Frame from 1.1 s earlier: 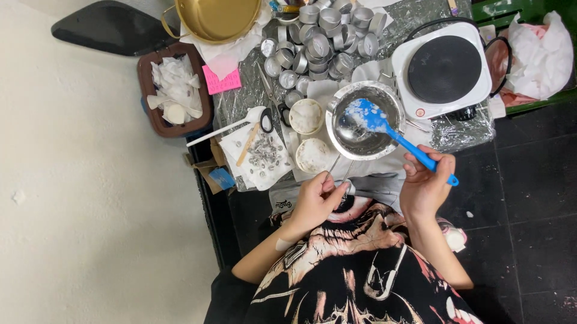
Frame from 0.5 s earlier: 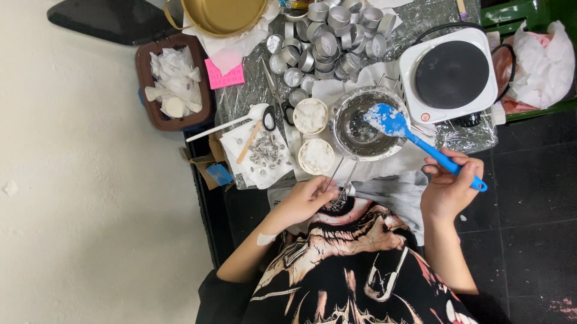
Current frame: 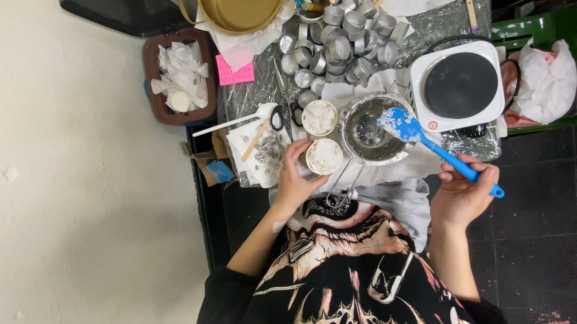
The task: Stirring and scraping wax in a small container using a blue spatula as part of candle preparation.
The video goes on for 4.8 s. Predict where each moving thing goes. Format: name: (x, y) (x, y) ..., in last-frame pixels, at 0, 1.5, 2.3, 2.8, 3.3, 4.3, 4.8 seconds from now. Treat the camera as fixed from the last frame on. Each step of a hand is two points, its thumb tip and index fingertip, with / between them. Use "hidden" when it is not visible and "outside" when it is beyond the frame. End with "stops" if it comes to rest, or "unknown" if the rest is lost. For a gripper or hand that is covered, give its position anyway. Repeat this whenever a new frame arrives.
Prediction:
blue spatula: (433, 148) (469, 160) (460, 163) (439, 167) (429, 156) (459, 156) (480, 145)
paper cup of white wax: (324, 157) (382, 138) (372, 121) (370, 127) (324, 141) (324, 160) (322, 161)
left hand: (329, 175)/(300, 141) (373, 159)/(372, 110) (357, 135)/(373, 115) (365, 148)/(363, 111) (331, 159)/(295, 119) (324, 183)/(300, 144) (333, 178)/(322, 175)
right hand: (492, 169)/(473, 172) (517, 216)/(497, 199) (500, 221)/(485, 205) (470, 201)/(462, 196) (462, 173)/(451, 172) (496, 190)/(499, 171) (531, 169)/(533, 164)

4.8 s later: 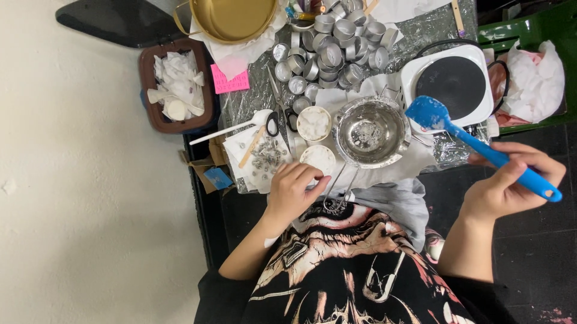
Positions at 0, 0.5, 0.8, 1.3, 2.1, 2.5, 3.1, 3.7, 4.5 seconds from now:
blue spatula: (471, 141) (481, 117) (481, 110) (474, 79) (481, 99) (437, 84) (440, 72) (417, 126) (403, 130)
left hand: (328, 179)/(318, 176) (345, 208)/(323, 191) (345, 207)/(322, 190) (335, 202)/(317, 194) (333, 201)/(315, 193) (333, 201)/(315, 191) (334, 198)/(316, 191) (343, 200)/(321, 193) (328, 176)/(298, 138)
right hand: (520, 164)/(522, 159) (540, 106)/(532, 114) (540, 97)/(532, 103) (525, 49)/(520, 59) (543, 73)/(529, 83) (471, 51)/(469, 63) (476, 39)/(476, 48) (443, 109)/(444, 113) (401, 145)/(421, 129)

